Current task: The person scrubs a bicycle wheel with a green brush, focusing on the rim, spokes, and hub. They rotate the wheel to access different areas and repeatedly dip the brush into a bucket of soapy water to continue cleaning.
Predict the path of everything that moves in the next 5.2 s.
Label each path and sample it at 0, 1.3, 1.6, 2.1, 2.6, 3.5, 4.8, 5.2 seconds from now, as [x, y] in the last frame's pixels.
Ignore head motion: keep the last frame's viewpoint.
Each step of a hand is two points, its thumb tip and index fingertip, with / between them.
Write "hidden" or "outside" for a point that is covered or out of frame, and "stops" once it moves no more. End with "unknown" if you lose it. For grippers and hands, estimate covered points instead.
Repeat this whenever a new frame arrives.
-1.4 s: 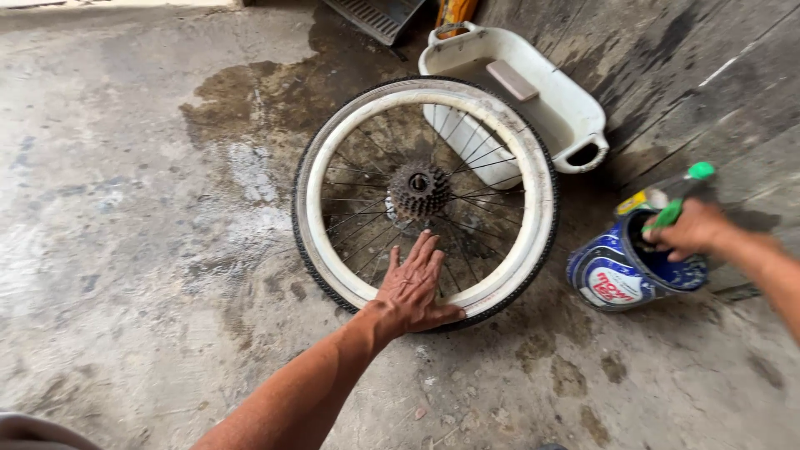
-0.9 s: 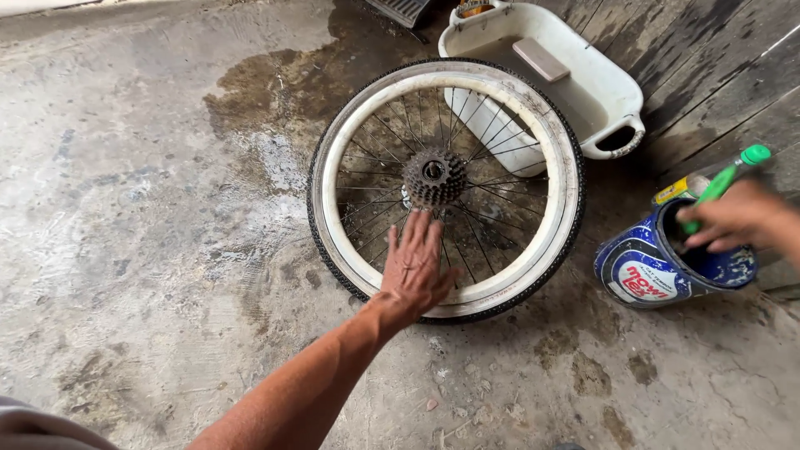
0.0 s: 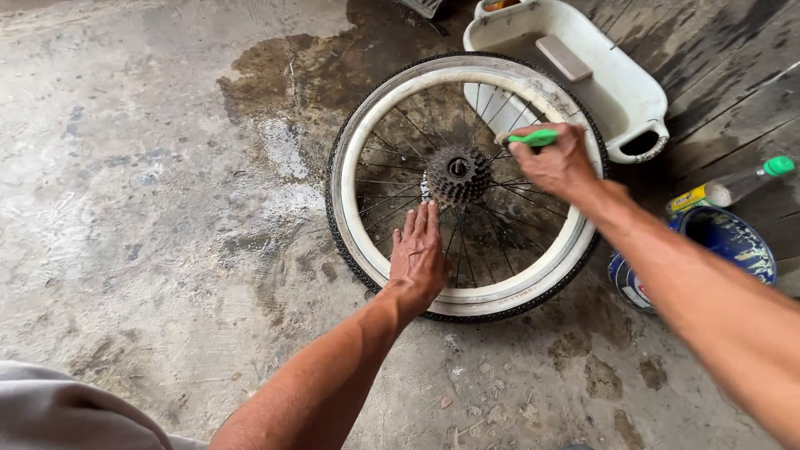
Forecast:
green-handled brush: [526, 139] [572, 85] [507, 126] [506, 103] [493, 106] [483, 81] [752, 192] [690, 232]
left hand: [446, 260]/[429, 199] [445, 259]/[434, 200] [448, 262]/[433, 200] [435, 234]/[428, 206] [418, 182]/[409, 188] [455, 225]/[410, 177] [459, 218]/[411, 170] [456, 213]/[407, 163]
right hand: [514, 132]/[508, 123] [549, 93]/[553, 105] [506, 109]/[521, 117] [486, 108]/[500, 110] [481, 116]/[488, 118] [469, 89]/[473, 87] [730, 199]/[730, 206] [674, 248]/[689, 257]

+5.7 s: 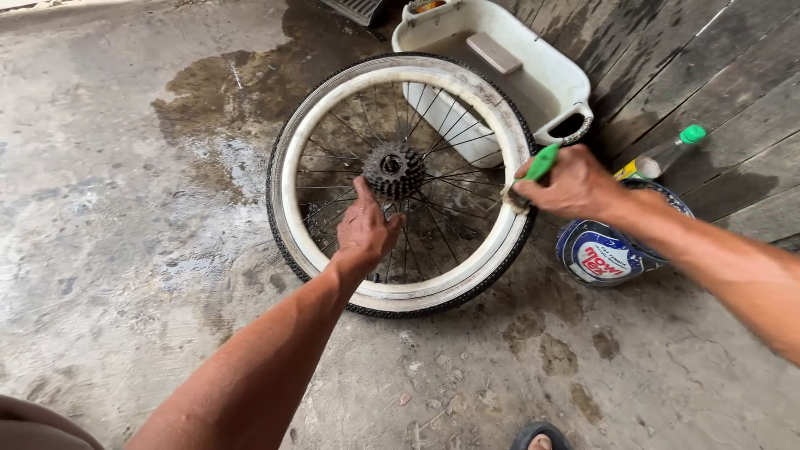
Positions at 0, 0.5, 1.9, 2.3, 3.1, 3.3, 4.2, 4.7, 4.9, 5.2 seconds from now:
green-handled brush: [532, 175] [512, 191] [424, 277] [452, 195] [451, 214] [430, 203] [441, 231] [442, 208] [481, 158] [456, 177]
right hand: [516, 187]/[520, 186] [494, 204]/[507, 228] [426, 287]/[445, 293] [444, 200]/[444, 198] [443, 226]/[458, 229] [416, 209]/[414, 206] [440, 250]/[445, 242] [436, 224]/[438, 230] [463, 177]/[465, 176] [449, 194]/[448, 189]

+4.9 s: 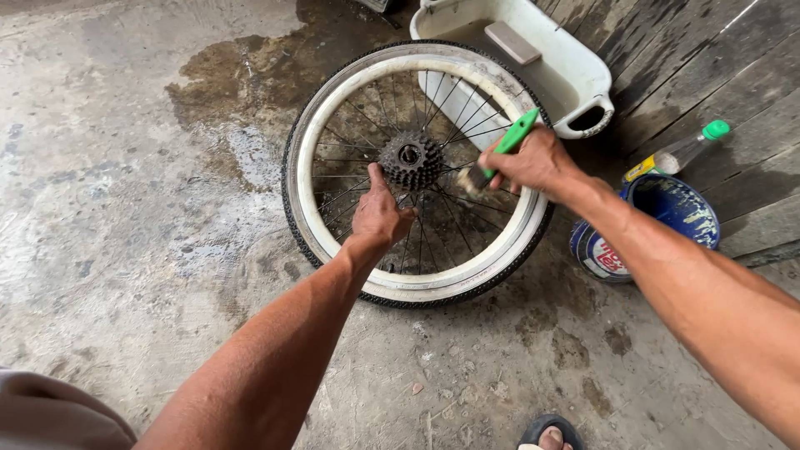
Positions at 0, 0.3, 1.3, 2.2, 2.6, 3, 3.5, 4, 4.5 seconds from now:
green-handled brush: [500, 149] [472, 168] [488, 191] [497, 159] [502, 117] [468, 138] [532, 151] [527, 171] [525, 183]
right hand: [480, 168]/[482, 167] [464, 185]/[463, 181] [486, 207]/[491, 206] [496, 163]/[503, 165] [488, 135]/[496, 139] [463, 152]/[471, 142] [533, 156]/[539, 165] [530, 176]/[551, 190] [520, 201]/[541, 213]

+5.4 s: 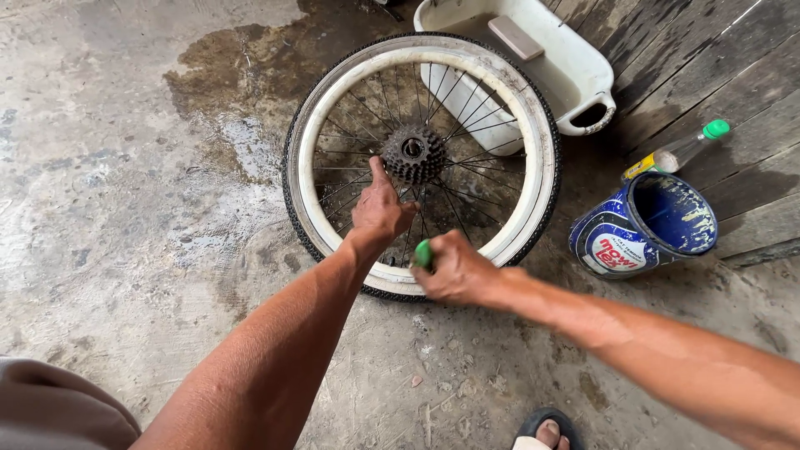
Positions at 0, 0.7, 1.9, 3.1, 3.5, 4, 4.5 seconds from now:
green-handled brush: [422, 257] [443, 226] [545, 166] [477, 187] [591, 137] [651, 198] [691, 154]
left hand: [416, 208]/[371, 160] [415, 209]/[372, 160] [417, 209]/[374, 160] [389, 193]/[369, 165] [383, 185]/[374, 158] [369, 193]/[363, 151] [395, 204]/[380, 180]
right hand: [415, 264]/[429, 280] [435, 243]/[443, 253] [539, 186]/[554, 195] [465, 187]/[488, 194] [574, 141]/[566, 150] [624, 208]/[657, 197] [671, 164]/[679, 176]

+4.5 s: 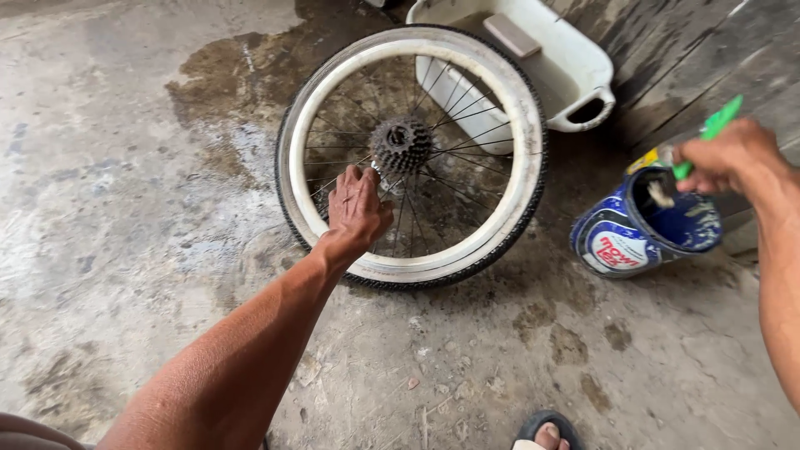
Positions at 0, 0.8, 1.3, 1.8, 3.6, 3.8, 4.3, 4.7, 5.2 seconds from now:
green-handled brush: [695, 148] [432, 249] [462, 236] [459, 235] [504, 181] [513, 165] [498, 185] [498, 187] [501, 148]
left hand: [392, 207]/[377, 183] [412, 233]/[399, 232] [399, 228]/[399, 219] [405, 237]/[405, 240] [405, 263]/[406, 249] stops
right hand: [675, 159]/[683, 171] [427, 254]/[442, 260] [462, 247]/[478, 260] [447, 258]/[453, 252] [506, 185]/[522, 197] [514, 167]/[529, 191] [501, 201]/[516, 213] [491, 196]/[508, 206] [501, 167]/[518, 175]

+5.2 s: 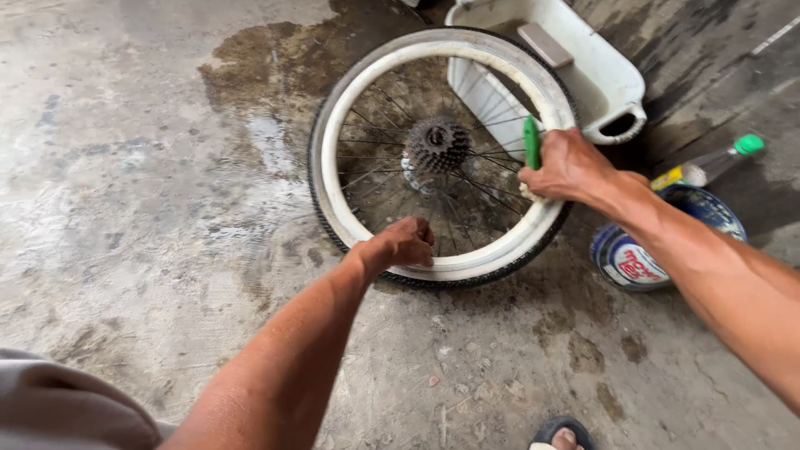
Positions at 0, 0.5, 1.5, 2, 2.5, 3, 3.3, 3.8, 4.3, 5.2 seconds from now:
green-handled brush: [531, 155] [526, 165] [497, 196] [500, 168] [500, 169] [470, 186] [464, 204] [524, 160] [508, 147] [756, 156]
left hand: [426, 261]/[429, 247] [429, 265]/[430, 250] [429, 262]/[429, 245] [435, 212]/[433, 225] [428, 189]/[441, 189] [422, 186]/[438, 189] [423, 190]/[437, 190] [434, 172]/[437, 171] [415, 143]/[415, 153] [393, 123]/[385, 164]
right hand: [530, 174]/[546, 182] [520, 188]/[548, 188] [496, 217]/[512, 218] [476, 192]/[479, 196] [485, 177]/[485, 186] [454, 199]/[463, 201] [450, 211]/[453, 211] [515, 174]/[520, 182] [489, 171]/[512, 173] [716, 157]/[724, 166]

